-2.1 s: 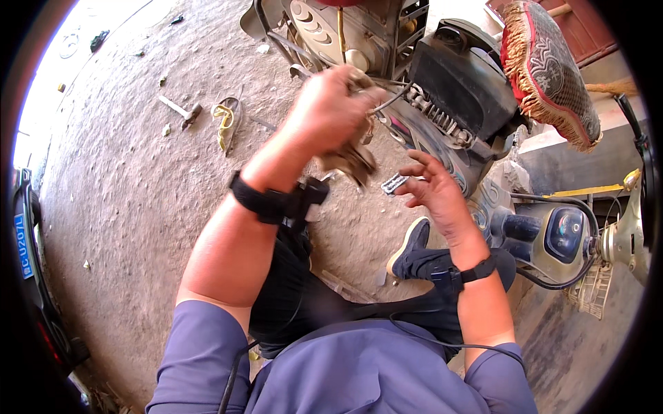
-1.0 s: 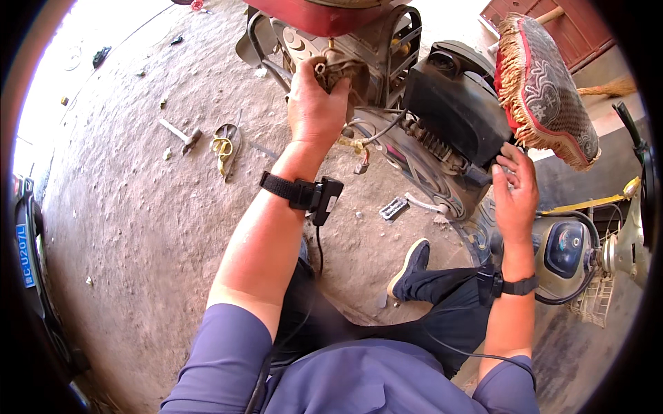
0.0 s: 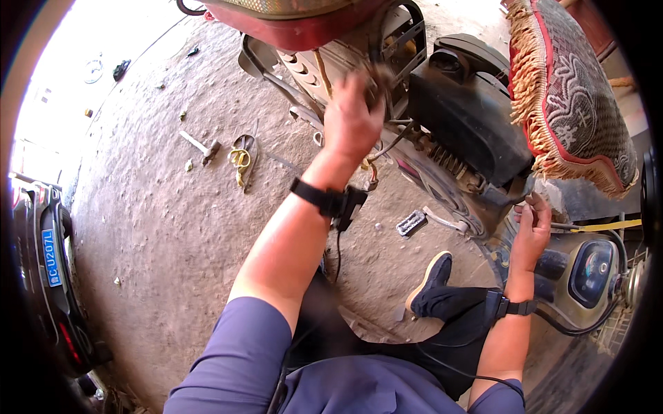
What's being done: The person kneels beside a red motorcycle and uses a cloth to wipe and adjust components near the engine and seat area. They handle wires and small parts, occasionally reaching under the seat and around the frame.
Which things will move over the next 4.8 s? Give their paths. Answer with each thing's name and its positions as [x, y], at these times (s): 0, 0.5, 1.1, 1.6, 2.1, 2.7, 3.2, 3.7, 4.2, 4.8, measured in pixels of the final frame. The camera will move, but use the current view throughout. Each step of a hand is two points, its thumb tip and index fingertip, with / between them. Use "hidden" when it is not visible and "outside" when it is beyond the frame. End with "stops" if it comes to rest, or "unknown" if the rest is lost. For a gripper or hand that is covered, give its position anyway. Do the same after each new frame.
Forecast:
dirty beige cloth rag: [377, 83] [397, 33] [403, 69] [442, 70] [460, 89] [430, 18] [414, 61] [419, 58] [457, 27] [485, 41]
left hand: [381, 97]/[373, 73] [389, 53]/[391, 25] [400, 85]/[404, 66] [434, 86]/[447, 80] [446, 109]/[459, 100] [436, 31]/[429, 16] [413, 74]/[406, 63] [418, 68]/[415, 55] [508, 82]/[510, 66] [491, 55]/[489, 45]
right hand: [527, 208]/[531, 194] [525, 202]/[529, 188] stops

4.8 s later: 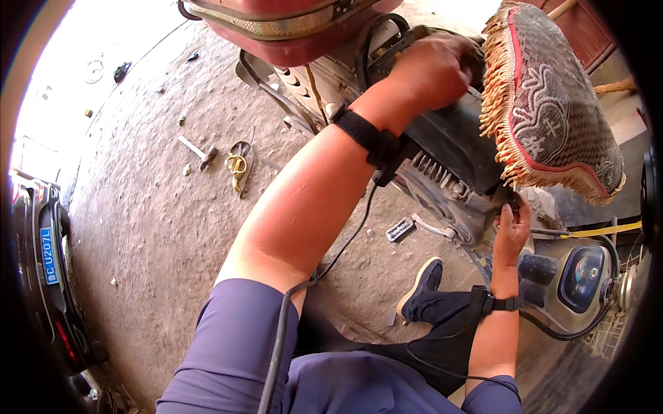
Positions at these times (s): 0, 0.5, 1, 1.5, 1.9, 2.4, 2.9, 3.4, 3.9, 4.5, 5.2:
dirty beige cloth rag: [468, 54] [406, 77] [415, 86] [455, 100] [433, 76] [409, 78] hidden hidden hidden hidden hidden
left hand: [473, 68]/[472, 57] [402, 89]/[400, 76] [472, 123]/[469, 109] [453, 117]/[459, 77] [481, 121]/[481, 111] [468, 105]/[476, 93] [476, 92]/[493, 63] [434, 125]/[434, 95] [472, 82]/[477, 68] [481, 80]/[480, 72] [457, 27]/[448, 20]
right hand: [507, 205]/[512, 192] [509, 203]/[513, 191] [509, 203]/[515, 189] [505, 204]/[512, 191] [506, 205]/[513, 191] [503, 204]/[511, 191] [528, 192]/[542, 184] [520, 159]/[531, 143] [513, 168]/[527, 156] [509, 172]/[515, 164] [490, 171]/[497, 167]

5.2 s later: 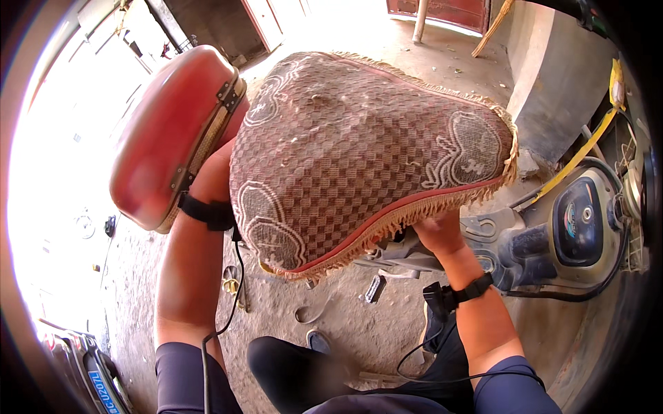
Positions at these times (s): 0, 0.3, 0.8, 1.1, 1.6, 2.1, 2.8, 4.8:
dirty beige cloth rag: hidden hidden hidden [230, 52] [246, 258] [353, 317] [345, 281] [322, 284]
left hand: [283, 112]/[278, 108] [276, 120]/[271, 119] [272, 88]/[265, 91] [193, 45]/[195, 48] [220, 248]/[214, 242] [347, 295]/[340, 286] [297, 278]/[298, 272] [274, 242]/[283, 236]
right hand: [403, 206]/[406, 198] [401, 209]/[403, 200] [396, 215]/[399, 193] [402, 208]/[408, 191] [434, 192]/[445, 176] [351, 309]/[351, 285] [403, 258]/[397, 249] [411, 61]/[392, 39]

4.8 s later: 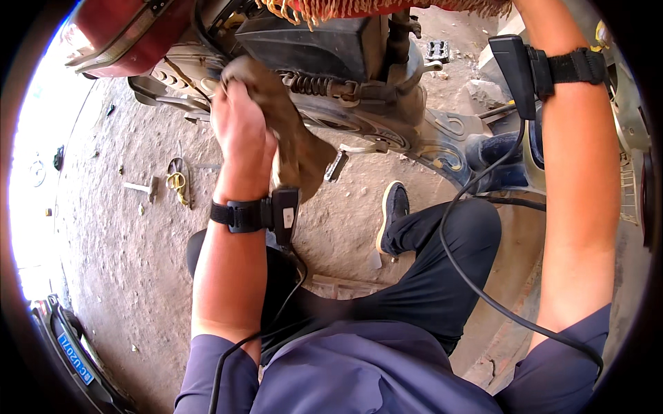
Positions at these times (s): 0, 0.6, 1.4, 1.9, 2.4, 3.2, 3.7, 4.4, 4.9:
dirty beige cloth rag: [285, 129] [383, 42] [330, 156] [292, 54] [318, 49] [342, 120] [366, 127] [361, 165] [343, 164]
left hand: [237, 74]/[248, 68] [374, 46]/[376, 19] [316, 125]/[310, 113] [377, 65]/[382, 41] [371, 73]/[374, 52] [331, 109]/[327, 95] [351, 127]/[348, 117] [342, 170]/[328, 132] [333, 149]/[332, 144]

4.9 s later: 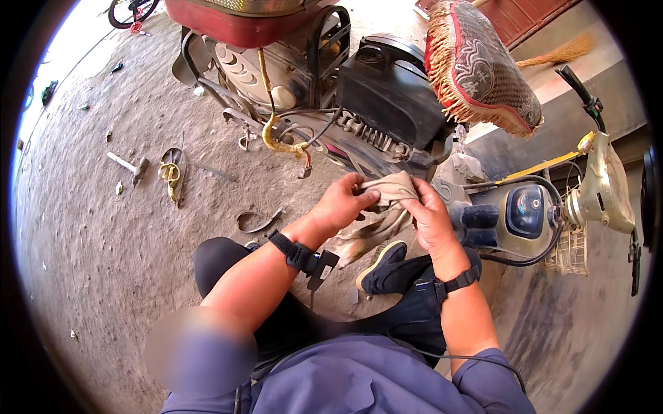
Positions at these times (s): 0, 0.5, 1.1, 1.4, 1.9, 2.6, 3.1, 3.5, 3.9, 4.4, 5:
dirty beige cloth rag: [381, 207] [364, 181] [387, 177] [393, 195] [384, 170] [403, 189] [455, 156] [445, 150] [443, 174] [433, 172] [436, 186]
left hand: [378, 193]/[372, 188] [339, 118]/[334, 112] [366, 140]/[365, 133] [395, 168]/[396, 162] [356, 130]/[351, 121] [397, 199]/[399, 187] [388, 206]/[386, 194] [391, 210]/[389, 197] [387, 210]/[386, 198] [382, 204]/[381, 193] [382, 210]/[379, 198]
right hand: [401, 197]/[400, 178] [368, 201]/[369, 200] [389, 206]/[395, 214] [387, 206]/[386, 207] [389, 198]/[394, 206] [409, 198]/[404, 189] [462, 142]/[471, 134] [443, 137]/[448, 128] [463, 141]/[463, 134] [443, 138]/[440, 127] [450, 152]/[455, 141]

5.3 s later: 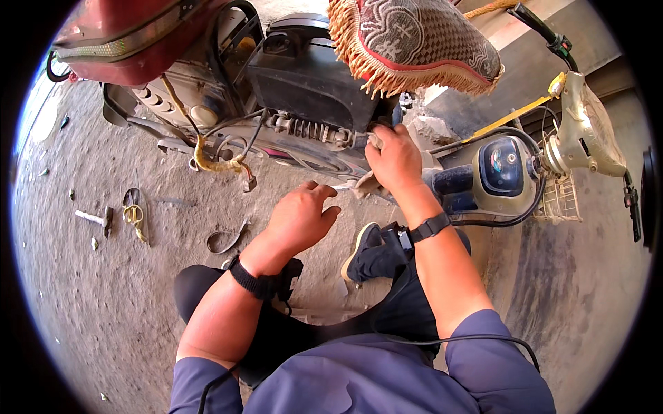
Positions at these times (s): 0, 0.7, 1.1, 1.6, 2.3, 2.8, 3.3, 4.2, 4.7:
dirty beige cloth rag: [368, 178] [378, 141] [359, 163] [373, 163] [379, 177] [401, 140] [402, 166] [393, 168] [380, 167]
left hand: [334, 209]/[330, 196] [336, 220]/[332, 203] [337, 221]/[331, 204] [334, 225]/[329, 207] [324, 231]/[322, 212] [327, 232]/[326, 212] [324, 233]/[322, 213] [319, 230]/[318, 210] [322, 236]/[319, 217]
right hand: [371, 143]/[377, 131] [372, 155]/[375, 133] [354, 182]/[351, 163] [373, 155]/[375, 153] [389, 161]/[394, 156] [405, 133]/[406, 122] [405, 160]/[405, 153] [392, 168]/[392, 165] [364, 166]/[375, 165]

